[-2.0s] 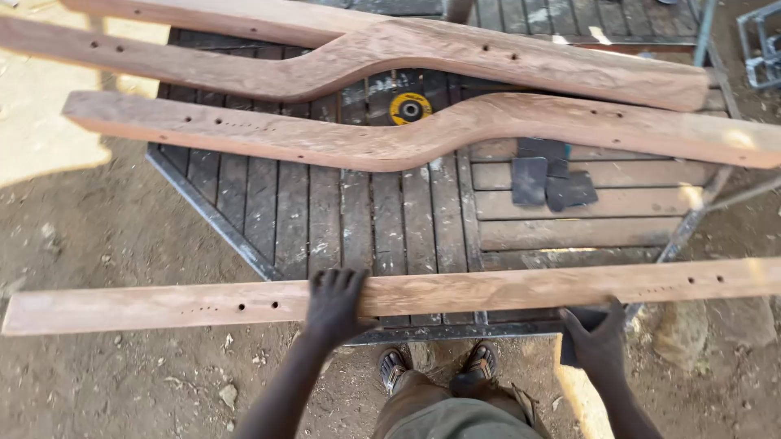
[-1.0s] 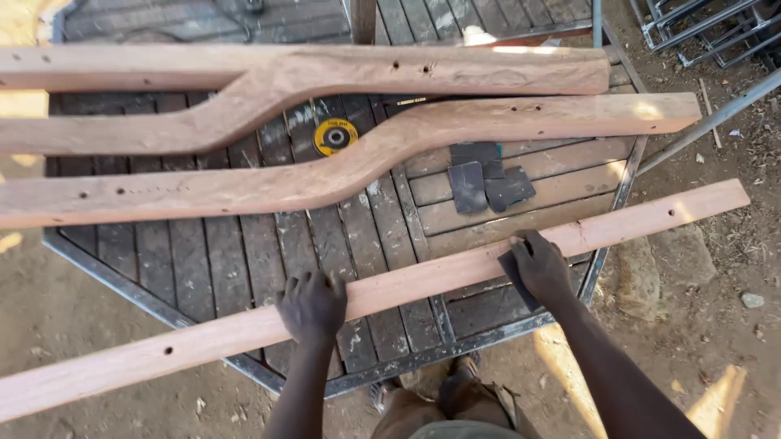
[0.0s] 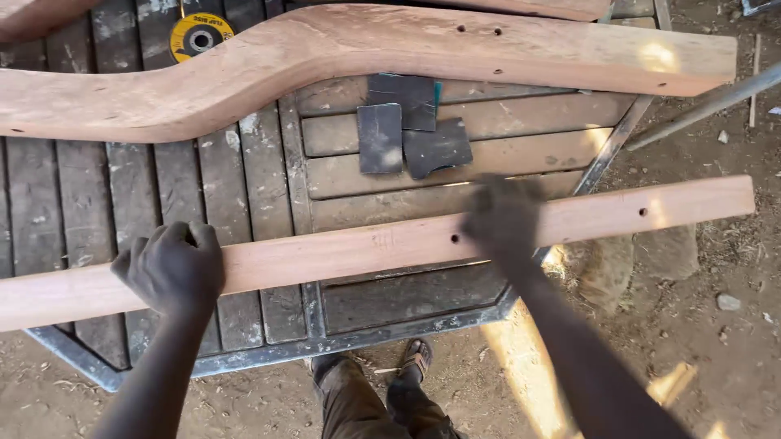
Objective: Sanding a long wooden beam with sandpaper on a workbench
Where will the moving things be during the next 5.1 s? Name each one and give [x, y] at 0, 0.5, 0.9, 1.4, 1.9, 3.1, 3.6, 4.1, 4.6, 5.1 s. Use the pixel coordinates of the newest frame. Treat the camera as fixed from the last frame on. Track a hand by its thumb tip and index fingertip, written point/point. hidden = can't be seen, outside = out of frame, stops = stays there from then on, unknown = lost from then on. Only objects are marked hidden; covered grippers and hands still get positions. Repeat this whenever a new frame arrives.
long straight wooden beam: [205, 271] [205, 275] [200, 272] [199, 275] [210, 275] [201, 274] [193, 273] [201, 272] [187, 276] [213, 268]
dark folded sandpaper piece: [498, 222] [340, 250] [530, 204] [428, 232] [325, 251] [410, 225] [582, 212] [434, 233] [331, 244] [428, 222]
right hand: [467, 222]/[473, 183] [263, 245]/[273, 222] [515, 174]/[525, 172] [411, 222]/[408, 203] [269, 234]/[283, 221] [391, 204]/[401, 185] [570, 183]/[583, 176] [426, 221]/[420, 201] [283, 234]/[305, 215] [411, 184]/[423, 196]

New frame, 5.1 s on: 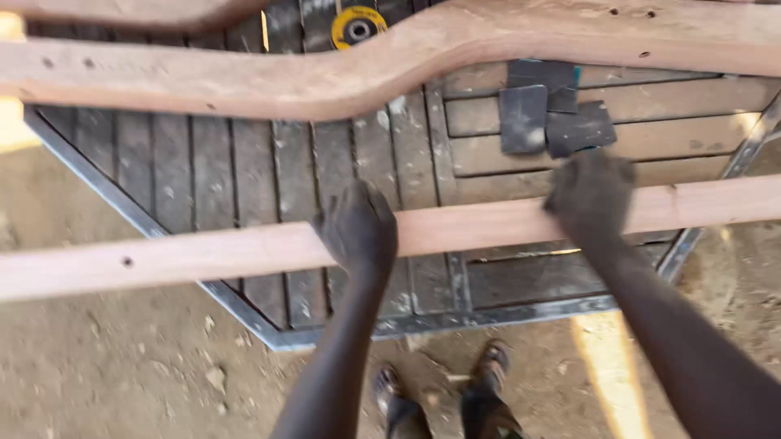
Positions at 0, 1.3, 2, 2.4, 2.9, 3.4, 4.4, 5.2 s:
long straight wooden beam: [378, 235] [355, 243] [360, 242] [348, 240] [347, 242] [345, 241] [345, 244] [363, 240]
dark folded sandpaper piece: [581, 199] [586, 207] [605, 198] [372, 222] [546, 191] [605, 195] [480, 220] [419, 220]
left hand: [372, 192]/[369, 202] [253, 205]/[250, 231] [254, 207]/[251, 231] [244, 201]/[245, 225] [253, 192]/[246, 219] [250, 193]/[247, 220] [244, 187]/[245, 220] [251, 187]/[240, 216]
right hand: [566, 162]/[574, 175] [575, 186]/[584, 186] [587, 169]/[598, 163] [322, 204]/[339, 190] [512, 167]/[520, 158] [584, 177]/[575, 169] [460, 197]/[461, 178] [392, 200]/[407, 197]

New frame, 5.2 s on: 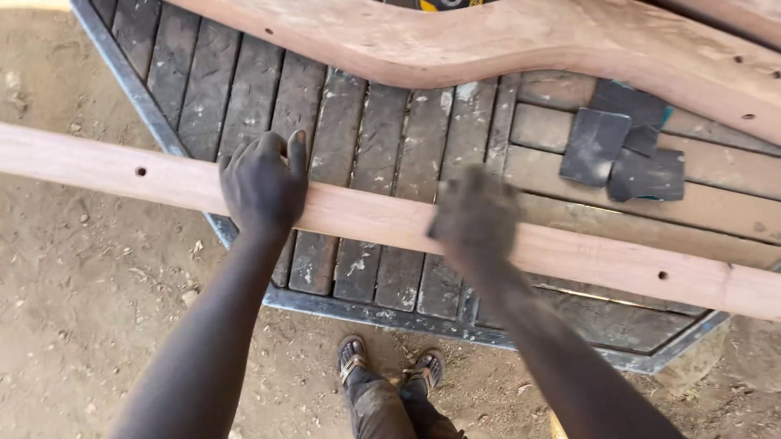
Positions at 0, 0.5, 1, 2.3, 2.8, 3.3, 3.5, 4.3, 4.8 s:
long straight wooden beam: [400, 224] [407, 223] [397, 226] [487, 255] [480, 252] [477, 256] [478, 256] [487, 255] [454, 248]
dark folded sandpaper piece: [464, 222] [437, 214] [441, 215] [364, 226] [322, 223] [418, 237] [275, 225] [322, 228] [293, 214]
left hand: [304, 134]/[283, 160] [308, 136]/[289, 162] [290, 240]/[295, 181] [229, 172]/[211, 185] [228, 170]/[209, 187] [236, 168]/[217, 185] [224, 161]/[213, 179] [212, 191]/[202, 186] [173, 193]/[160, 191]
right hand: [442, 192]/[459, 194] [415, 188]/[436, 188] [420, 187]/[441, 182] [347, 205]/[360, 190] [290, 188]/[316, 187] [414, 199]/[440, 184] [220, 202]/[244, 184] [306, 189]/[326, 198] [281, 180]/[286, 173]

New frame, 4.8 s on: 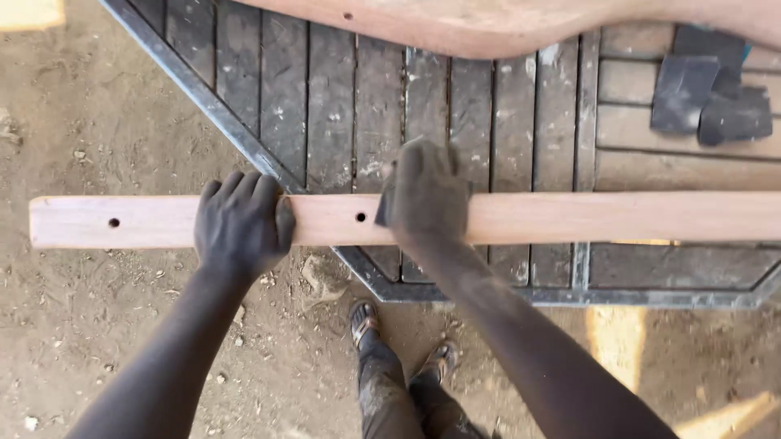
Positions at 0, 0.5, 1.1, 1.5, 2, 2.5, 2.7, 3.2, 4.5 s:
long straight wooden beam: [598, 216] [617, 222] [601, 222] [580, 223] [582, 222] [592, 226] [589, 223] [572, 222] [604, 226]
dark folded sandpaper piece: [412, 205] [528, 206] [637, 196] [377, 199] [508, 191] [346, 193] [358, 199] [616, 213] [615, 210]
left hand: [290, 201]/[272, 201] [291, 203]/[277, 200] [289, 205]/[274, 200] [287, 210]/[274, 201] [288, 211]/[275, 202] [285, 208]/[273, 201] [276, 194]/[265, 194] [250, 184]/[246, 192] [68, 172]/[79, 190]
right hand: [395, 172]/[401, 164] [542, 164]/[563, 165] [624, 156]/[641, 168] [348, 171]/[369, 170] [477, 166]/[486, 181] [314, 161]/[334, 162] [327, 169]/[346, 164] [604, 184]/[604, 180] [604, 179]/[619, 177]

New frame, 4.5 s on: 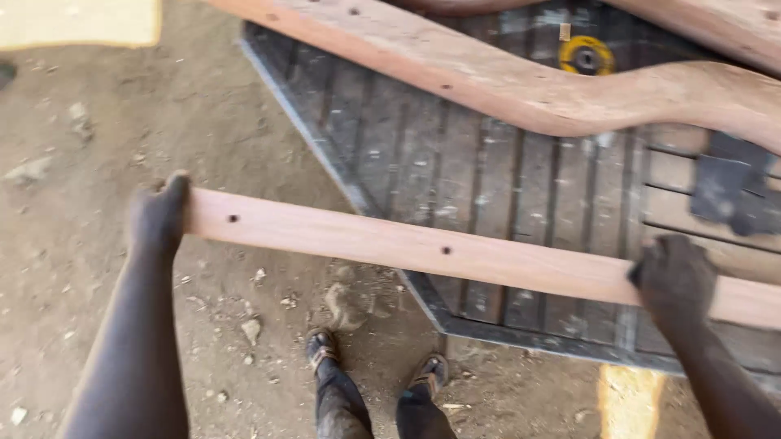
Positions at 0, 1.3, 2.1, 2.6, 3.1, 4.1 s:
long straight wooden beam: [653, 285] [645, 287] [609, 272] [514, 269] [554, 269] [562, 261]
dark folded sandpaper piece: [657, 273] [282, 212] [351, 217] [386, 227] [251, 230] [439, 246]
left hand: [185, 178]/[184, 194] [209, 188]/[227, 196] [210, 222]/[215, 190] [183, 175]/[202, 192] [179, 187]/[198, 208] [195, 206]/[195, 229]
right hand: [648, 245]/[659, 244] [257, 196]/[283, 178] [332, 187]/[351, 185] [378, 196]/[393, 194] [231, 207]/[253, 200] [427, 213]/[452, 223]

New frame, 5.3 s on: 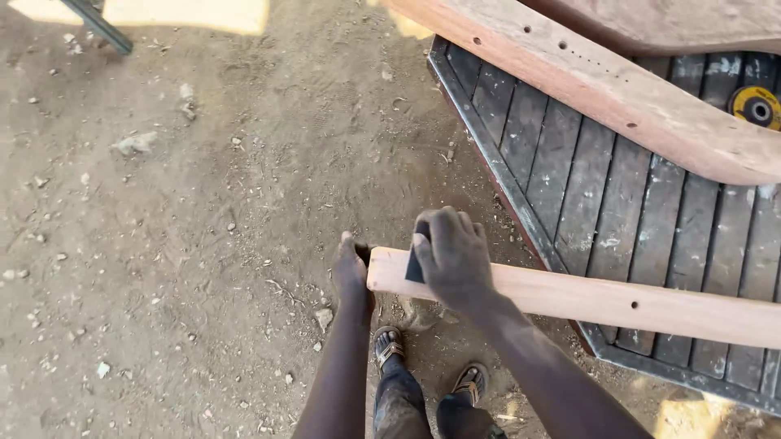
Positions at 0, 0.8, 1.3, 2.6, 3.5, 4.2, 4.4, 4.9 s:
long straight wooden beam: [763, 324] outside outside outside outside outside outside outside
dark folded sandpaper piece: [427, 254] [613, 211] [626, 209] [502, 147] [515, 157] [519, 177] [517, 164] [661, 243]
left hand: [342, 237]/[364, 253] [469, 154]/[462, 172] [474, 139]/[465, 155] [447, 154]/[448, 159] [450, 158]/[456, 160] [460, 153]/[469, 145] [447, 158]/[459, 147] [444, 196]/[448, 196]
right hand: [418, 240]/[423, 229] [599, 200]/[609, 179] [609, 203]/[616, 181] [488, 147]/[504, 128] [490, 172]/[515, 139] [497, 172]/[509, 152] [498, 163]/[510, 145] [638, 238]/[648, 209]

